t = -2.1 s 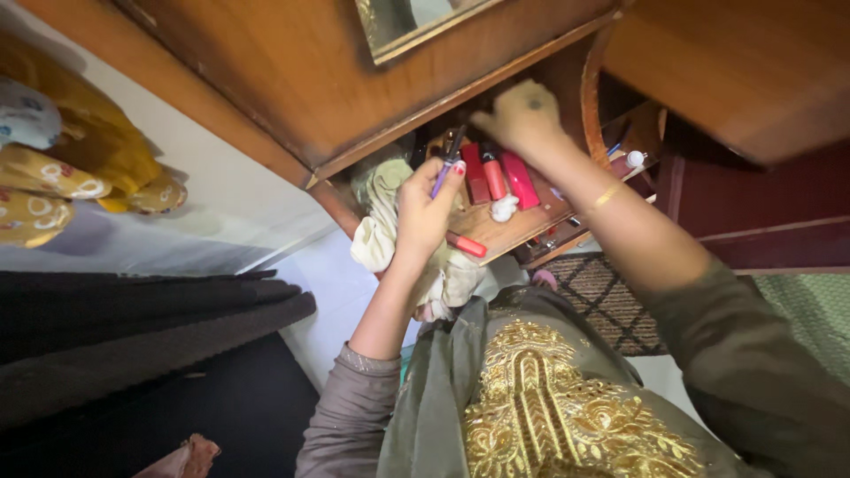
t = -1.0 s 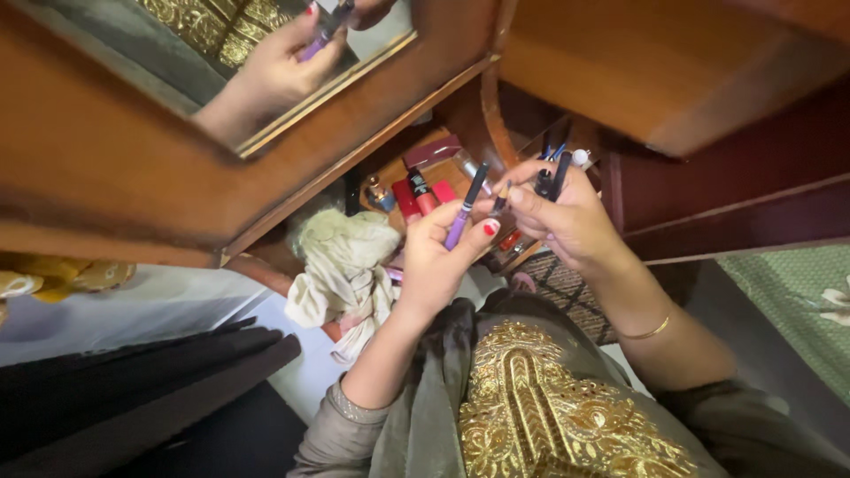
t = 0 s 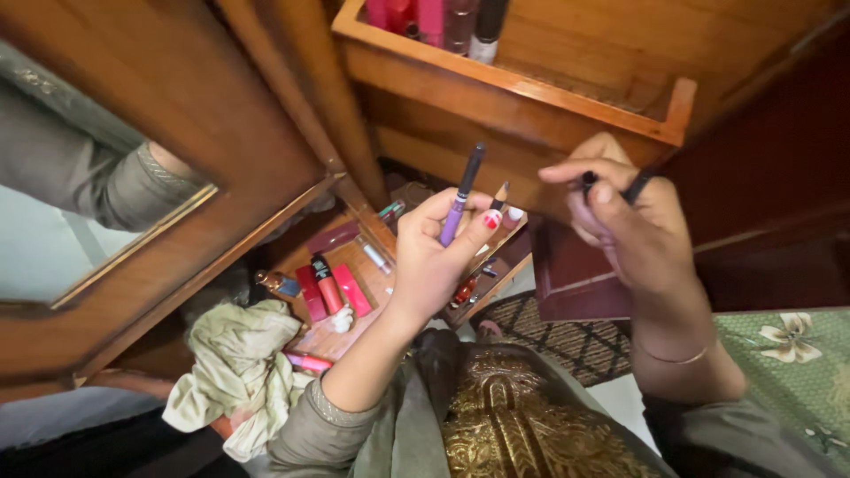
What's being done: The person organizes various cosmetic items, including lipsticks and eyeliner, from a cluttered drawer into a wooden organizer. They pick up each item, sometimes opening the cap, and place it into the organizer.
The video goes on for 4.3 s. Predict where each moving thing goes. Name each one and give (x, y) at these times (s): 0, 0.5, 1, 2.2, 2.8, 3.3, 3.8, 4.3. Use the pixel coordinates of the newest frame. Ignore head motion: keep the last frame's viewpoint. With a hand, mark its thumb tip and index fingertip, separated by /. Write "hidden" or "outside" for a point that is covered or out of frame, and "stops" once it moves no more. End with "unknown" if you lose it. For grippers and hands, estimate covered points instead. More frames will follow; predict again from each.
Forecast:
purple eyeliner with black cap: (462, 195) (530, 202) (517, 226) (485, 228) (477, 237) (507, 231) (636, 79) (618, 77)
short black makeup pencil: (498, 203) (556, 215) (538, 230) (508, 242) (511, 244) (530, 236) hidden hidden
small black pencil cap: (588, 183) (582, 216) (554, 230) (530, 246) (535, 244) (551, 239) hidden hidden
long black eyeliner pencil: (635, 189) (637, 228) (607, 238) (600, 252) (609, 257) (619, 237) (699, 229) (679, 208)
left hand: (490, 218)/(494, 208) (559, 227)/(555, 200) (538, 241)/(539, 209) (512, 249)/(513, 234) (510, 250)/(508, 240) (540, 249)/(536, 226) (617, 99)/(617, 76) (597, 98)/(596, 73)
right hand: (603, 189)/(555, 171) (574, 225)/(568, 209) (551, 243)/(542, 226) (524, 257)/(545, 242) (530, 254)/(552, 242) (550, 250)/(575, 236) (721, 215)/(666, 209) (678, 209)/(642, 217)

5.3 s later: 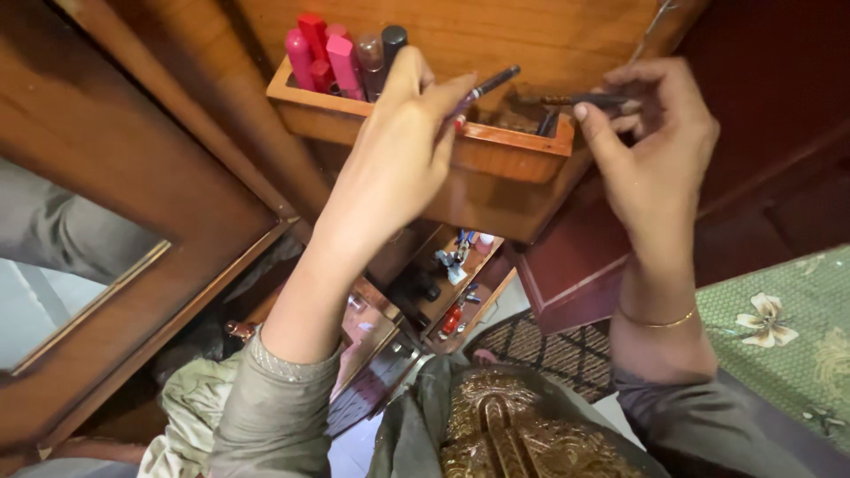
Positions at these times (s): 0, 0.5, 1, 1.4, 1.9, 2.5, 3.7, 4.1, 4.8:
purple eyeliner with black cap: (478, 92) (472, 86) (540, 98) (562, 103) hidden hidden hidden hidden hidden
long black eyeliner pencil: (584, 100) (565, 101) (544, 113) (527, 123) (508, 134) stops
clear lipstick tube: (356, 278) (356, 278) (356, 278) (356, 278) (356, 278) (356, 278) (364, 274) (396, 138) (312, 101)
left hand: (454, 123)/(473, 74) (457, 89)/(465, 67) (527, 101)/(544, 43) (531, 118)/(549, 92) (494, 122)/(506, 106) (280, 378)/(282, 364) (335, 302)/(328, 275) (334, 264)/(297, 202) (392, 187)/(357, 129)
right hand: (585, 104)/(615, 79) (577, 95)/(605, 77) (566, 110)/(579, 102) (578, 120)/(589, 107) (585, 134)/(591, 127) (345, 332)/(330, 315) (337, 303)/(323, 276) (381, 155)/(426, 116) (348, 106)/(355, 90)

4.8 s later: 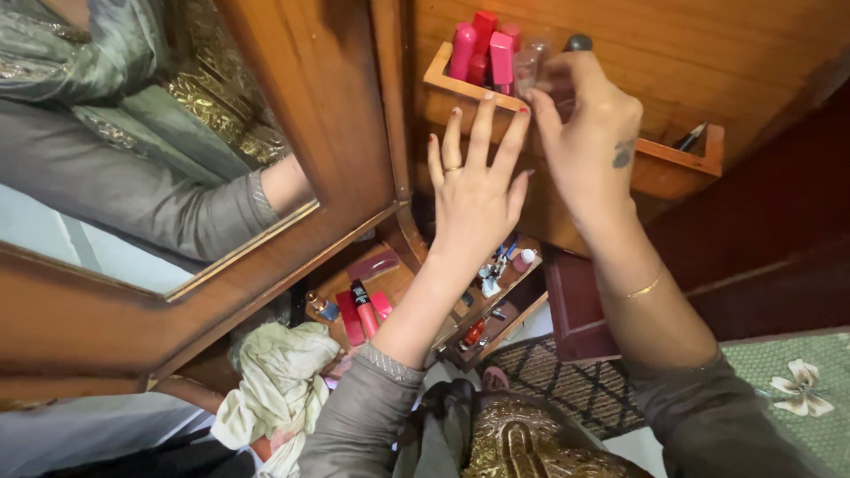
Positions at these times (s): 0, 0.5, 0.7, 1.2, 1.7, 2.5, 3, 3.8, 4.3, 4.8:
clear lipstick tube: (527, 72) (547, 66) stops
bright pink-red lipstick box: (382, 305) (382, 305) (382, 305) (382, 305) (382, 305) (382, 305) (400, 304) (441, 280) (630, 54) (607, 53)
left hand: (525, 176)/(524, 111) (527, 169)/(532, 109) (530, 173)/(536, 109) (531, 175)/(543, 105) (530, 172)/(542, 102) (373, 344)/(364, 331) (411, 337)/(396, 315) (406, 312)/(400, 286) (460, 276)/(458, 248) (489, 262)/(487, 236)
right hand: (530, 87)/(549, 73) (545, 108)/(573, 115) (548, 112)/(551, 115) (555, 109)/(573, 105) (556, 115)/(585, 96) (404, 324)/(406, 293) (420, 303)/(418, 269) (453, 289)/(455, 263) (610, 77)/(631, 54) (594, 75)/(623, 72)

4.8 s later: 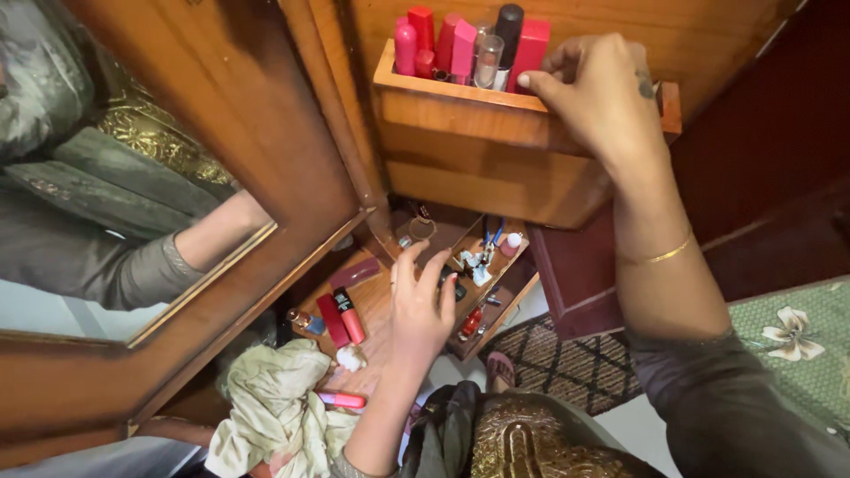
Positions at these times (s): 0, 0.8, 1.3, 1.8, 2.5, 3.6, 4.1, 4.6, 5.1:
bright pink-red lipstick box: (529, 56) (606, 41) (554, 98) (604, 68) (554, 53) hidden (546, 57) stops
maroon lipstick box: (355, 274) (355, 274) (355, 274) (355, 274) (355, 274) (362, 272) (625, 92) (603, 40) (569, 49)
left hand: (450, 278)/(444, 252) (499, 232)/(499, 203) (545, 131)/(535, 106) (571, 112)/(540, 59) (552, 181)/(518, 96) (387, 330)/(361, 308) (466, 282)/(449, 252) (534, 210)/(514, 159) (545, 182)/(524, 106)
right hand: (524, 76)/(553, 69) (630, 53)/(661, 14) (580, 140)/(609, 126) (627, 75)/(676, 42) (545, 71)/(594, 38) (383, 283)/(379, 265) (621, 128)/(665, 90) (599, 69)/outside (566, 69)/(611, 38)

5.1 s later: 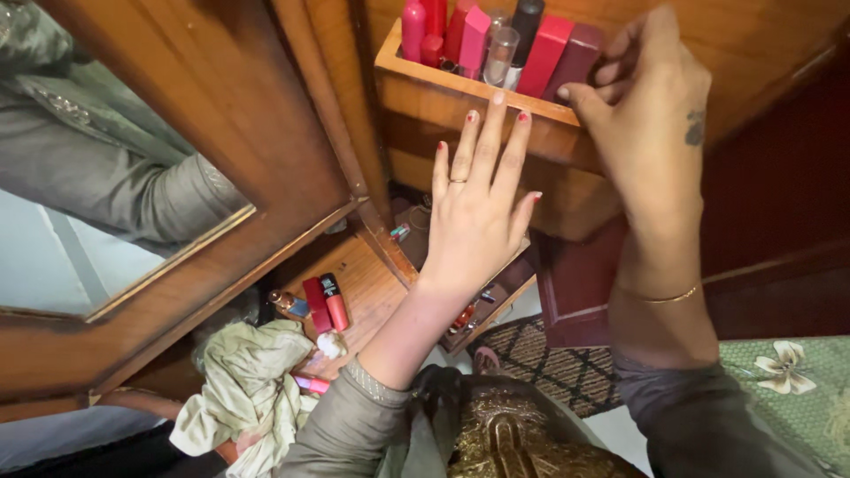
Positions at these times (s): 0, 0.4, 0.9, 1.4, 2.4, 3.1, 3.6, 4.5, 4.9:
coral lip tube with black cap: (333, 301) (333, 301) (318, 306) (338, 308) (362, 318) (579, 164) (549, 60) (522, 52) (522, 52)
dark red rectangular lipstick: (317, 305) (317, 305) (317, 305) (329, 299) (347, 302) (368, 265) (407, 247) (480, 212) (623, 52)
left hand: (535, 197)/(521, 116) (480, 266)/(466, 214) (333, 356)/(321, 338) (336, 358)/(325, 340) (358, 309)/(341, 276) (331, 283)/(382, 288) (372, 261)/(412, 230) (466, 212)/(480, 185) (545, 183)/(527, 108)
right hand: (570, 81)/(621, 55) (621, 137)/(657, 148) (348, 310)/(321, 300) (350, 313)/(323, 307) (370, 318)/(348, 292) (563, 168)/(663, 144) (556, 72)/(594, 13) (493, 240)/(492, 185) (594, 85)/outside

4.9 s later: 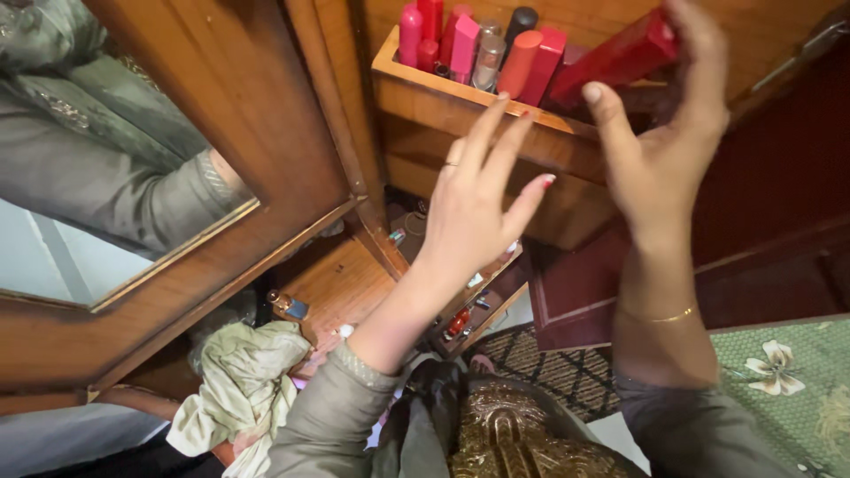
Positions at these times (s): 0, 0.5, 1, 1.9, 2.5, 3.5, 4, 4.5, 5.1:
dark red rectangular lipstick: (615, 60) (600, 75) (626, 73) stops
crumpled cream cloth: (239, 392) (239, 392) (239, 392) (250, 390) (220, 419) (280, 376) (317, 359) (293, 368) (326, 373)
small blue bottle with gold cap: (288, 307) (288, 307) (288, 307) (288, 307) (318, 270) (369, 259) stops
bunch of dark makeup pencils: hidden hidden hidden hidden (288, 325) (331, 276) (374, 271) (521, 203) hidden
left hand: (544, 182)/(526, 112) (540, 179)/(532, 112) (540, 178)/(535, 108) (275, 377)/(258, 363) (233, 431)/(192, 445) (289, 386)/(248, 391) (329, 357)/(327, 332) (368, 337)/(354, 303) (509, 310)/(519, 288)
right hand: (588, 90)/(674, 12) (583, 101)/(616, 25) (593, 98)/(639, 31) (334, 323)/(317, 284) (320, 277)/(323, 266) (336, 291)/(327, 268) (384, 279)/(385, 264) (525, 223)/(515, 196) (745, 95)/(767, 65)

